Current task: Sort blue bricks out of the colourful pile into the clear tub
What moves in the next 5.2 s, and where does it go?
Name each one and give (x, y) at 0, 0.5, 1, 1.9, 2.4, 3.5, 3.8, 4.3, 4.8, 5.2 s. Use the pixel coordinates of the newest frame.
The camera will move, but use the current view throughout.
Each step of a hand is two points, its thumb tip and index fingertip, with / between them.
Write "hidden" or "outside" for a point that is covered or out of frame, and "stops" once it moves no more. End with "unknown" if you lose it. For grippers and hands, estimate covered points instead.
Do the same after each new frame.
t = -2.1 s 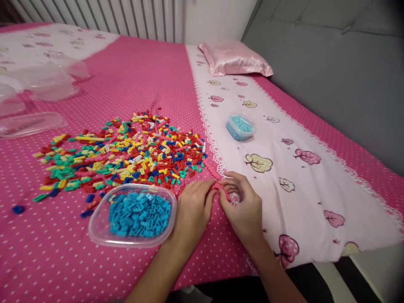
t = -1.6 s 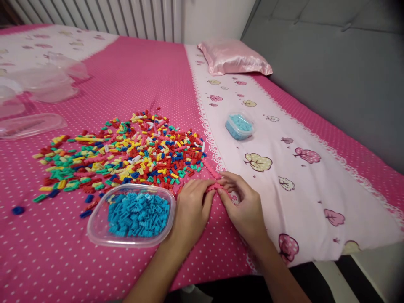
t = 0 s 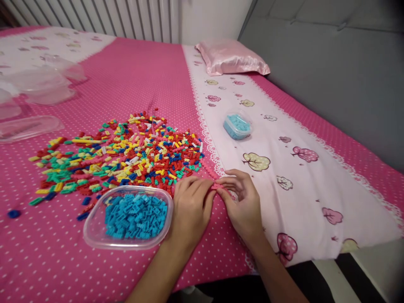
right hand: (220, 186)/(226, 173) (219, 188)/(228, 175) (219, 186)/(230, 177) (221, 188)/(234, 177) (221, 189)/(236, 179) (220, 186)/(220, 185) (221, 187)/(218, 187) (220, 187)/(221, 188) (223, 183)/(226, 186) (221, 185)/(220, 181)

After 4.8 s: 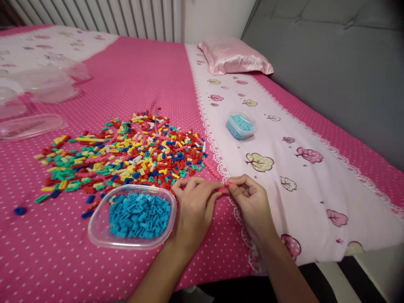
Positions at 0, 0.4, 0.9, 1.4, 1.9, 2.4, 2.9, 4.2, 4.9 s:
right hand: (227, 183)/(229, 186) (224, 185)/(223, 181) (225, 184)/(221, 179) (222, 187)/(223, 185) (221, 188)/(220, 185) (220, 188)/(219, 186) (221, 189)/(222, 185) (222, 189)/(222, 188) (222, 189)/(225, 188)

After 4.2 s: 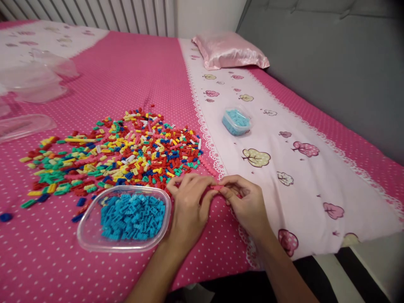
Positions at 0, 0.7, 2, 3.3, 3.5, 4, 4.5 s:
small pink brick assembly: (217, 188) (218, 188) (218, 186) (218, 185) (218, 185) (220, 188) (228, 179)
right hand: (218, 187)/(218, 186) (218, 187)/(221, 186) (220, 187)/(223, 179) (219, 187)/(222, 182) (222, 186)/(220, 181) (224, 184)/(219, 186) (228, 180)/(224, 178)

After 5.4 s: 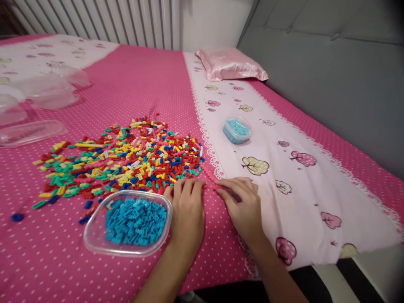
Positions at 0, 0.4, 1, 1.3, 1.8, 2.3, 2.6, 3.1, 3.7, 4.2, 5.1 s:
small pink brick assembly: (216, 187) (217, 187) (218, 192) (218, 193) (212, 189) (211, 194) (215, 191) (217, 193) (219, 191) stops
left hand: (199, 190)/(206, 184) (210, 191)/(214, 187) (214, 193)/(218, 190) (213, 194)/(216, 193) (210, 192)/(212, 187) (212, 195)/(210, 195) (211, 195)/(216, 187) (214, 195)/(219, 194) (212, 193)/(214, 191) (210, 194)/(212, 191) (214, 195)/(217, 191)
right hand: (218, 188)/(216, 184) (223, 186)/(218, 181) (223, 188)/(216, 189) (223, 189)/(214, 190) (226, 185)/(224, 169) (227, 189)/(220, 183) (226, 188)/(219, 182) (231, 184)/(226, 176) (223, 191)/(224, 182) (223, 192)/(224, 177) (220, 193)/(225, 179)

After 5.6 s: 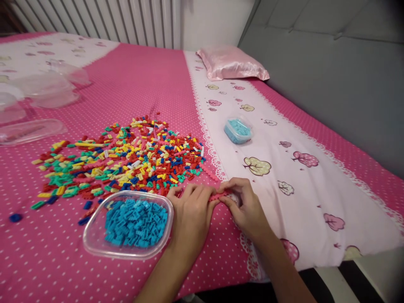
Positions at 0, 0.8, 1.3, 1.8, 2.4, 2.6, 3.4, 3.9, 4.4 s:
small pink brick assembly: (221, 194) (211, 187) (211, 184) (212, 184) (211, 184) (212, 184) (213, 188) (174, 132) (153, 144)
long pink brick strip: (210, 174) (214, 169) (220, 181) (220, 181) (223, 181) (223, 183) (221, 185) (176, 125) (154, 139)
left hand: (217, 197)/(217, 196) (205, 191)/(209, 189) (208, 190)/(208, 181) (208, 188)/(209, 186) (207, 187)/(208, 186) (207, 188)/(207, 187) (208, 191)/(210, 188) (169, 135)/(172, 142) (154, 146)/(155, 146)
right hand: (224, 196)/(225, 188) (214, 167)/(214, 155) (216, 185)/(214, 176) (212, 185)/(213, 178) (215, 179)/(212, 181) (214, 181)/(213, 184) (211, 190)/(212, 186) (169, 134)/(174, 131) (154, 142)/(152, 140)

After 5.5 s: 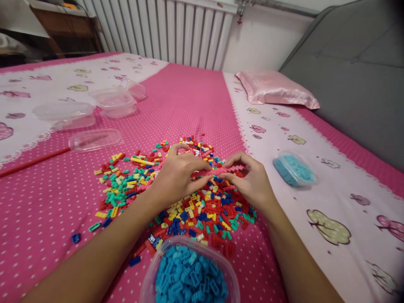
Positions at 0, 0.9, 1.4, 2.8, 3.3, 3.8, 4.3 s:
small pink brick assembly: (216, 172) (214, 171) (208, 167) (213, 164) (211, 163) (212, 162) (210, 158)
long pink brick strip: (231, 169) (226, 171) (221, 167) (221, 165) (221, 165) (221, 164) (221, 158)
left hand: (213, 175)/(211, 173) (212, 176)/(211, 172) (202, 168)/(201, 165) (210, 169)/(206, 160) (207, 166)/(204, 166) (210, 166)/(211, 166) (205, 162)/(206, 164)
right hand: (217, 171)/(226, 168) (222, 171)/(225, 168) (220, 169)/(219, 169) (224, 168)/(224, 168) (219, 167)/(224, 162) (216, 166)/(223, 162) (221, 163)/(227, 152)

